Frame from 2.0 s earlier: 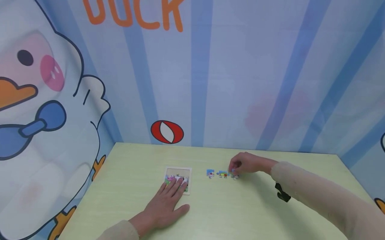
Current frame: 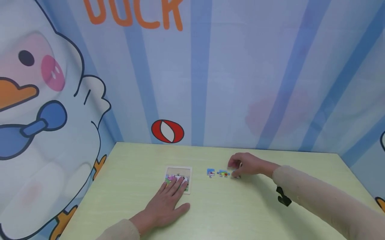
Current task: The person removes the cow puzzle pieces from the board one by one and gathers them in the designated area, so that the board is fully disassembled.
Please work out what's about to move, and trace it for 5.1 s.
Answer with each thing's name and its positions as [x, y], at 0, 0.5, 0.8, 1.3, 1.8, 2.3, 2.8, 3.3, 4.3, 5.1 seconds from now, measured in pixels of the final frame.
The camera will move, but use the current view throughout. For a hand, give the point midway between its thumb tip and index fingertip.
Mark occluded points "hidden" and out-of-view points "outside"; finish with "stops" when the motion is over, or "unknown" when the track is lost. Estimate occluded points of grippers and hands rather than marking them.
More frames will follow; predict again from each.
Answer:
right hand: [227, 168] [215, 165] [207, 164] [193, 164] [186, 164] [178, 165] [174, 166] [172, 168] [171, 172] [170, 173]

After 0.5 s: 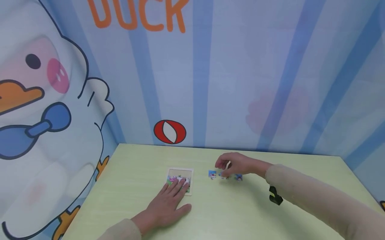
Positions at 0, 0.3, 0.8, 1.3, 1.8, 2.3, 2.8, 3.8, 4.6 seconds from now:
right hand: [217, 167] [208, 166] [195, 166] [187, 166] [180, 167] [176, 168] [173, 170] [172, 173] [171, 175]

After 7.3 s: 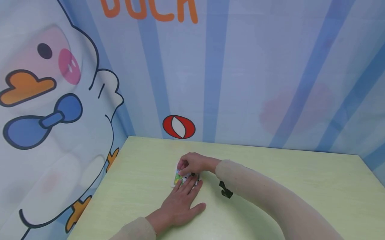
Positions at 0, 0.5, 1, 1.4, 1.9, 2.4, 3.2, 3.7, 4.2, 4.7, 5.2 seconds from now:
pink and green puzzle piece: [179, 173] [179, 173] [179, 172] [179, 172] [180, 171] [184, 168] [205, 168] [216, 171] [221, 176] [222, 179] [222, 180]
right hand: [180, 168] [180, 168] [180, 168] [180, 168] [180, 167] [184, 163] [203, 162] [213, 166] [218, 170] [219, 173] [220, 174]

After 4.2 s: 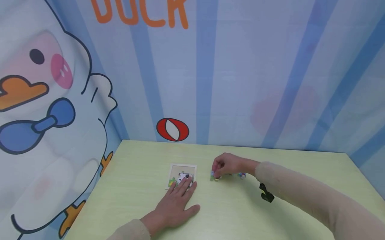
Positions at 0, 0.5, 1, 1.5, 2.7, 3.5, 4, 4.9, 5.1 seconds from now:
right hand: [212, 170] [213, 173] [214, 175] [215, 176] [207, 169] [194, 165] [189, 164] [183, 167] [183, 167]

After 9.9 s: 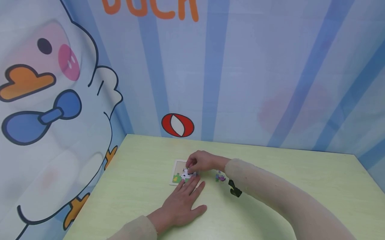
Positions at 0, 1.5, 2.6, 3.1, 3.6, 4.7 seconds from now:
white spotted cow puzzle piece: [186, 173] [186, 171] [189, 170] [200, 168] [214, 169] [231, 178]
right hand: [188, 167] [187, 165] [189, 162] [201, 159] [213, 161] [229, 170]

